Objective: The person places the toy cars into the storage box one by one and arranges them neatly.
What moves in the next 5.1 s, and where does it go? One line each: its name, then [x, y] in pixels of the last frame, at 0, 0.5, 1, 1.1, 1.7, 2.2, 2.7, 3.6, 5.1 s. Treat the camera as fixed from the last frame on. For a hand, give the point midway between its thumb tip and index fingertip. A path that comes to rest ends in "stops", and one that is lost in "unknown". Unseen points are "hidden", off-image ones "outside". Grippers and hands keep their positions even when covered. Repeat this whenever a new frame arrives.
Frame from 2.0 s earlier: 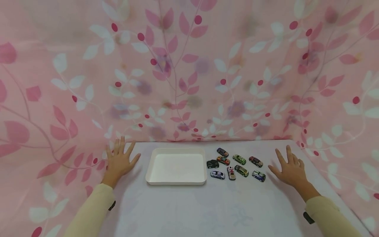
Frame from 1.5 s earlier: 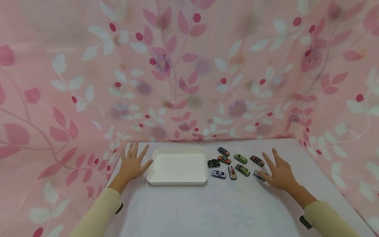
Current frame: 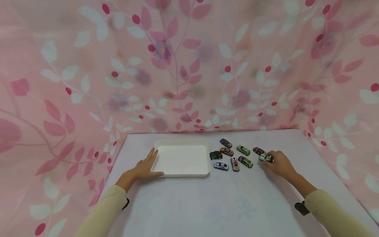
white, green and blue toy car: [266, 158] [243, 145] [221, 141] [217, 142] [198, 146] [185, 153] [178, 156] [162, 161] [159, 163]
right hand: [263, 162] [241, 146] [218, 143] [214, 144] [195, 148] [182, 156] [176, 159] [160, 164] [159, 167]

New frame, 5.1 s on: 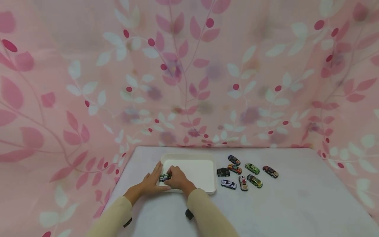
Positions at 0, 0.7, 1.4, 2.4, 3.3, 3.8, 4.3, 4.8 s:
right hand: [164, 181] [164, 175] [192, 150] [228, 153] [247, 157] [249, 159] [250, 161] [252, 165]

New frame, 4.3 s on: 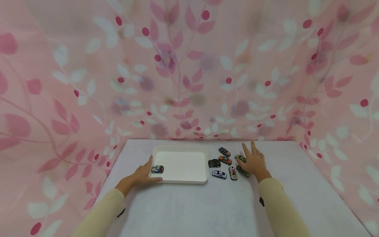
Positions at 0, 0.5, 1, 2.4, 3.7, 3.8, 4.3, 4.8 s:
bright green toy car: [240, 159] [240, 159] [240, 157] [239, 156] [221, 142] [217, 142] [200, 145] [192, 149]
right hand: [240, 152] [242, 156] [241, 159] [240, 158] [220, 143] [216, 143] [200, 145] [191, 150]

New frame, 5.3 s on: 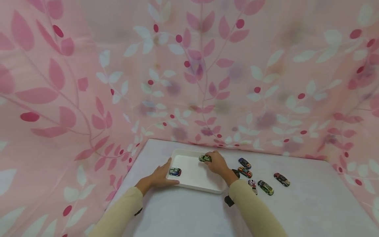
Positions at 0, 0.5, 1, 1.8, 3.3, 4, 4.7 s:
bright green toy car: [205, 159] [200, 161] [192, 163] [183, 163] [179, 165] stops
right hand: [204, 160] [198, 163] [190, 165] [182, 165] [182, 166] [189, 154] [219, 149]

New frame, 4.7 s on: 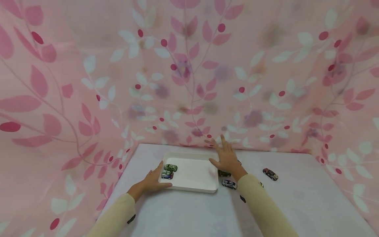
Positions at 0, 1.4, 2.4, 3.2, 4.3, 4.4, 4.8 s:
black and lime toy car: [255, 183] [255, 183] [255, 183] [256, 183] [256, 175] [254, 173] [242, 165]
right hand: [210, 149] [241, 158] [247, 167] [253, 181] [255, 179] [253, 176] [240, 167]

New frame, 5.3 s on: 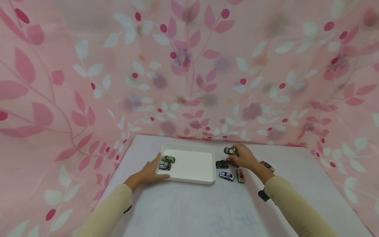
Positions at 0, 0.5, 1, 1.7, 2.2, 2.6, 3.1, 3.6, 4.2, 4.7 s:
black and lime toy car: [231, 151] [216, 149] [205, 148] [196, 151] [194, 151] [189, 151] [183, 150] [182, 149] [176, 150] [173, 151]
right hand: [229, 155] [215, 151] [203, 150] [195, 152] [192, 154] [187, 153] [182, 154] [183, 152] [178, 152] [174, 154]

